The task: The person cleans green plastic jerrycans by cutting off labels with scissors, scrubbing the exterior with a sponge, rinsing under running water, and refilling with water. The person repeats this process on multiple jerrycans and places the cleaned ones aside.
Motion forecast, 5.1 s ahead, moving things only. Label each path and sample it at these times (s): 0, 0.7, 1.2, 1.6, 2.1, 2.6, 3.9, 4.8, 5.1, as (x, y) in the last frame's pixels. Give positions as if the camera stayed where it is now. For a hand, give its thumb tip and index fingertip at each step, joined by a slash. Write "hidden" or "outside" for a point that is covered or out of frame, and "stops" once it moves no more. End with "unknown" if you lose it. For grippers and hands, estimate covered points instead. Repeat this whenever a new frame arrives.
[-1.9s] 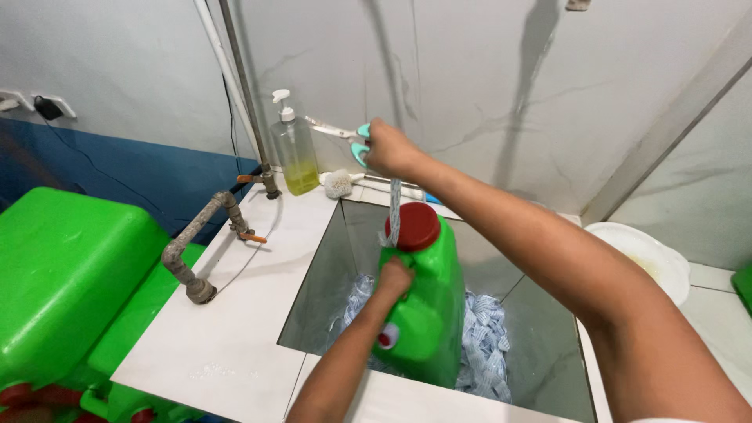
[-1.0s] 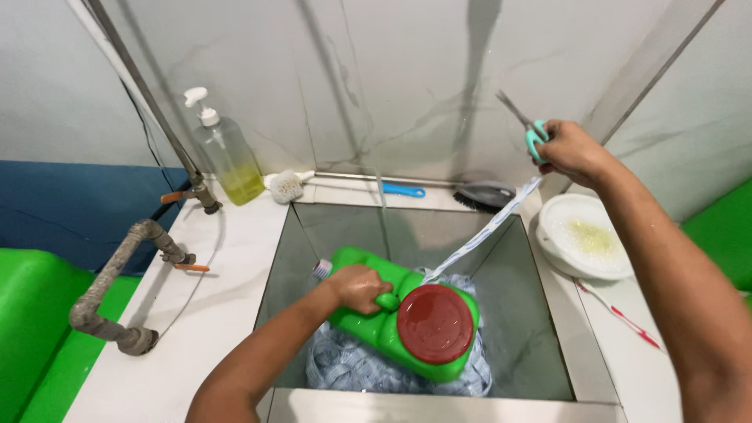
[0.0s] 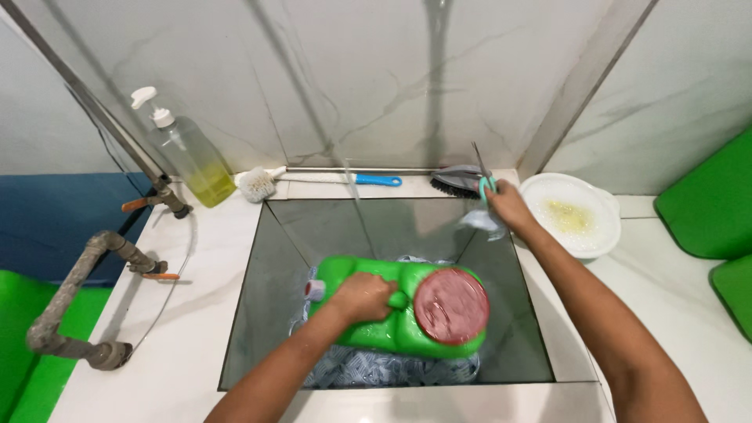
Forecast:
green plastic jerrycan: (394, 311) (366, 290) (365, 290) (373, 293) (372, 293) (369, 291) (375, 291) (372, 302) (393, 298)
large red screw lid: (451, 305) (300, 230) (295, 240) (307, 237) (311, 239) (314, 241) (326, 242) (327, 230) (428, 238)
teal-handled scissors: (485, 179) (417, 316) (412, 315) (431, 279) (404, 291) (411, 286) (432, 269) (571, 317) (579, 325)
small blue-white cap seal: (316, 290) (373, 295) (390, 282) (405, 296) hidden hidden (442, 298) hidden hidden
left hand: (386, 308)/(387, 296) (343, 238)/(343, 246) (344, 241)/(346, 243) (359, 249)/(362, 254) (368, 241)/(368, 246) (372, 239)/(375, 245) (389, 249)/(388, 250) (350, 278)/(348, 283) (391, 282)/(379, 263)
right hand: (469, 188)/(478, 198) (420, 312)/(420, 338) (406, 322)/(414, 343) (418, 289)/(423, 281) (419, 298)/(419, 287) (429, 294)/(430, 280) (448, 281)/(448, 267) (574, 335)/(584, 334) (546, 224)/(568, 202)

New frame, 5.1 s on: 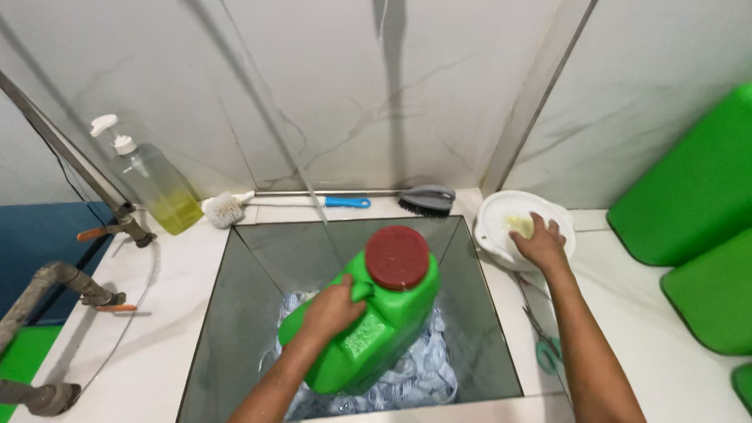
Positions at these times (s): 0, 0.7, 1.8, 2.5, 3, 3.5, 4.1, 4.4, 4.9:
green plastic jerrycan: (364, 320) (385, 311) (328, 310) (314, 333) (325, 329) (369, 310) (359, 316) (347, 321) (342, 320)
large red screw lid: (397, 257) (420, 254) (269, 262) (249, 276) (292, 264) (426, 304) (313, 338) (296, 350) (249, 350)
yellow sponge: (519, 226) (416, 217) (288, 331) (298, 252) (332, 230) (402, 260) (371, 239) (362, 250) (350, 255)
left hand: (362, 303)/(349, 285) (405, 285)/(390, 282) (277, 294)/(263, 313) (254, 307)/(243, 329) (277, 303)/(262, 310) (375, 280)/(364, 282) (358, 284)/(348, 259) (351, 281)/(337, 273) (334, 322)/(326, 301)
right hand: (509, 240)/(528, 218) (408, 243)/(408, 226) (306, 353)/(293, 335) (309, 281)/(308, 263) (337, 261)/(345, 240) (406, 275)/(399, 287) (378, 242)/(378, 241) (370, 255)/(371, 256) (354, 258)/(346, 264)

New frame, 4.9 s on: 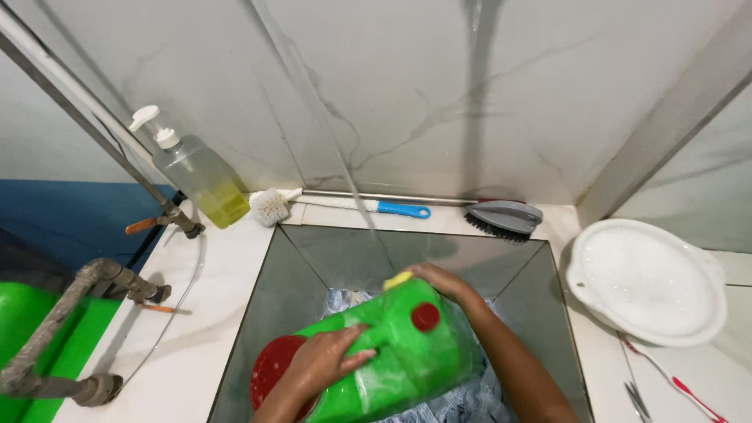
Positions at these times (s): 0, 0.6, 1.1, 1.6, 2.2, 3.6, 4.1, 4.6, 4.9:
green plastic jerrycan: (382, 352) (359, 361) (380, 358) (394, 344) (410, 330) (381, 335) (410, 320) (431, 333) (427, 337)
large red screw lid: (277, 374) (293, 409) (321, 403) (377, 371) (441, 338) (346, 258) (430, 262) (464, 252) (480, 326)
yellow sponge: (398, 280) (400, 275) (337, 303) (598, 237) (616, 275) stops
clear water hose: (335, 135) (335, 135) (335, 135) (335, 135) (316, 134) (331, 146) (325, 141) (322, 122) (322, 122)
left hand: (373, 355)/(366, 325) (303, 304)/(299, 313) (324, 295)/(309, 295) (350, 287)/(322, 267) (395, 278)/(385, 261) (330, 305)/(321, 295) (391, 267)/(387, 242) (428, 312)/(422, 297) (416, 316)/(417, 299)
right hand: (405, 274)/(395, 277) (398, 281)/(398, 277) (345, 321)/(336, 304) (593, 256)/(588, 245) (364, 202)/(360, 209) (373, 191)/(370, 199) (364, 189)/(358, 196) (435, 259)/(472, 228) (455, 337)/(454, 306)

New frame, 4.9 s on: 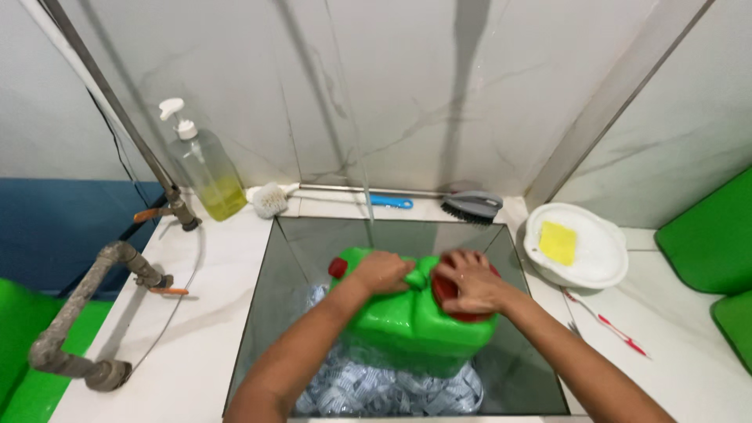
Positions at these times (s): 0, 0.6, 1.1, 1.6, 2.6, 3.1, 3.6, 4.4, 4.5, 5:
green plastic jerrycan: (411, 315) (422, 314) (392, 337) (384, 339) (359, 352) (360, 348) (360, 348) (360, 348) (360, 348) (363, 355)
large red screw lid: (463, 290) (476, 288) (446, 243) (353, 221) (386, 278) (361, 260) (349, 227) (333, 226) (305, 239) (204, 303)
clear water hose: (353, 123) (353, 123) (353, 123) (353, 123) (353, 123) (353, 123) (346, 99) (348, 101) (347, 100) (349, 113)
left hand: (408, 289)/(408, 275) (417, 293)/(415, 281) (366, 330)/(365, 319) (362, 356)/(357, 346) (309, 350)/(321, 333) (168, 209)/(150, 198) (344, 216)/(349, 224) (329, 221)/(334, 217) (309, 237)/(308, 234) (323, 380)/(311, 351)
right hand: (445, 300)/(440, 277) (465, 319)/(446, 272) (462, 218)/(440, 207) (347, 233)/(358, 229) (370, 264)/(377, 261) (363, 268)/(373, 261) (364, 184)/(359, 188) (358, 170)/(355, 174) (360, 170)/(355, 175) (356, 175)/(352, 183)

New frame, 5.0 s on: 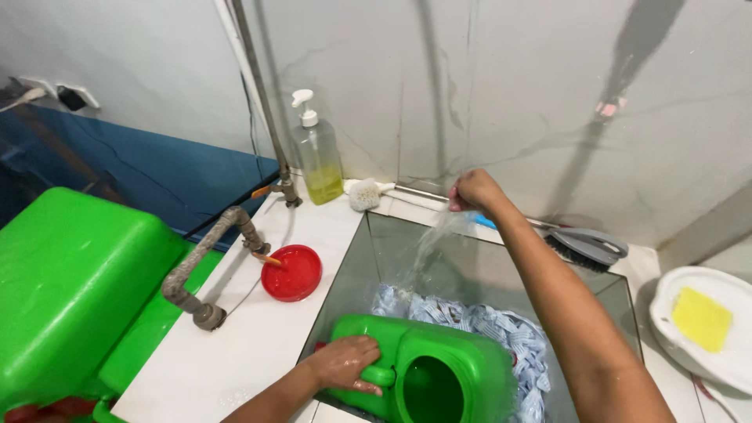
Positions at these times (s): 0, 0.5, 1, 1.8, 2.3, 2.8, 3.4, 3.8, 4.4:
green plastic jerrycan: (423, 370) (436, 333) (438, 325) (420, 275) (350, 225) (335, 212) (360, 190) (341, 189) (511, 246)
clear water hose: (471, 123) (467, 142) (469, 137) outside stops
left hand: (380, 383)/(374, 350) (420, 276)/(406, 277) (417, 284)/(403, 273) (343, 305)/(360, 304) (236, 298)/(265, 290) (190, 295)/(226, 285) (242, 282)/(268, 276) (218, 277)/(243, 267) (361, 194)/(367, 166)
right hand: (455, 185)/(449, 193) (455, 197)/(449, 205) (453, 195)/(447, 203) (425, 198)/(428, 169) (428, 103)/(443, 91) (436, 91)/(454, 81) (446, 72)/(467, 52) (431, 74)/(449, 56) (539, 260)/(549, 239)

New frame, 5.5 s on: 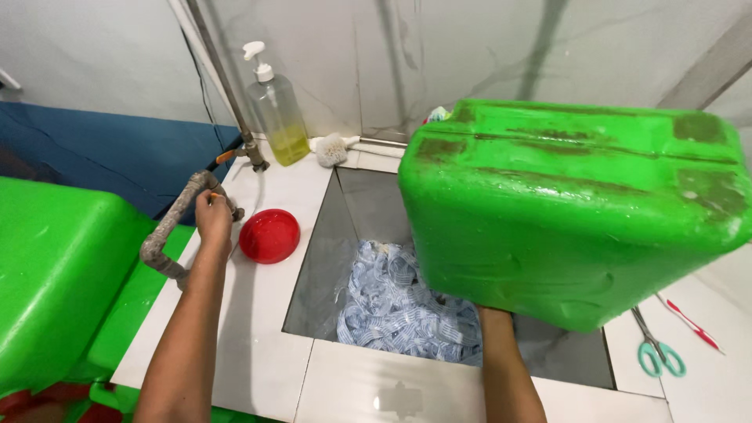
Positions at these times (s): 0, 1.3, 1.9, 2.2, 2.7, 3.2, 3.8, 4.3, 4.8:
green plastic jerrycan: (564, 211) (558, 152) (448, 251) (407, 266) (325, 255) (333, 261) (329, 258) (337, 257) (389, 250)
grey scrub brush: (553, 171) (553, 171) (553, 171) (542, 174) (486, 175) (422, 162) (444, 175) (479, 172) (513, 169)
orange pipe valve lever: (216, 199) (244, 220) stops
left hand: (221, 190)/(213, 182) (298, 178)/(300, 174) (446, 214)/(444, 191) (363, 258)/(355, 232) (230, 311)/(220, 277) (229, 326)/(226, 294) (245, 320)/(238, 290) (240, 317)/(239, 286) (315, 282)/(316, 260)
right hand: (472, 248)/(473, 233) (490, 219)/(489, 202) (481, 208)/(483, 178) (515, 188)/(520, 169) (471, 160)/(478, 164) (418, 180)/(407, 195) (436, 170)/(424, 184) (431, 176)/(422, 186) (489, 174)/(498, 168)

